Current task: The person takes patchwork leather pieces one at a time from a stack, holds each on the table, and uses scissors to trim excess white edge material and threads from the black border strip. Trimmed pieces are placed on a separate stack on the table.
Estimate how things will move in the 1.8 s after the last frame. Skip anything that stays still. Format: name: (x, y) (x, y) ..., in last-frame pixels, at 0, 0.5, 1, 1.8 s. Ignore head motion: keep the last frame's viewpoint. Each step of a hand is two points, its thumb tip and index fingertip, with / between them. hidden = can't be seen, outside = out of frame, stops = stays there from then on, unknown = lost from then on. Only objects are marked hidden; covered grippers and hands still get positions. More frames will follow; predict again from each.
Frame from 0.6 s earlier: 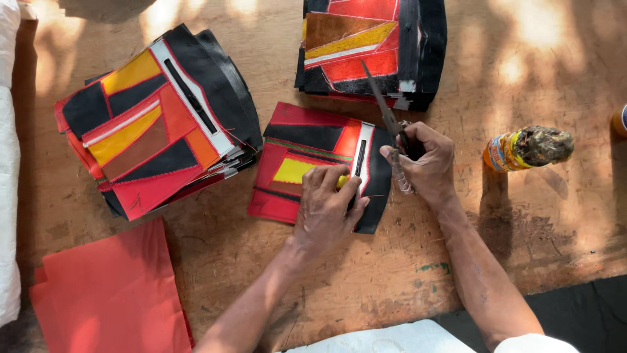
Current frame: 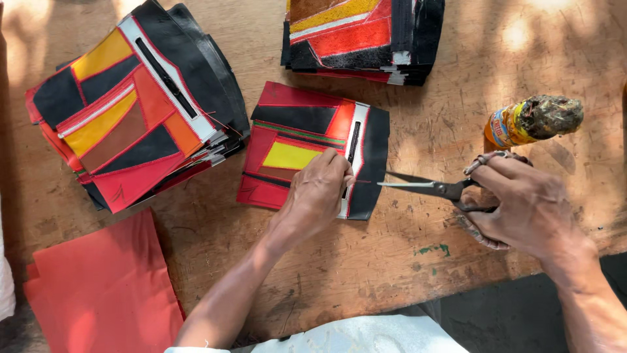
black-handled metal scissors: (449, 190) (416, 187) (431, 185) (414, 202)
left hand: (352, 178)/(343, 177) (350, 176)/(341, 175) (333, 206)/(349, 197) (333, 200)/(343, 191)
right hand: (470, 204)/(475, 173) (435, 192)/(437, 176) (453, 190)/(456, 176) (433, 207)/(432, 185)

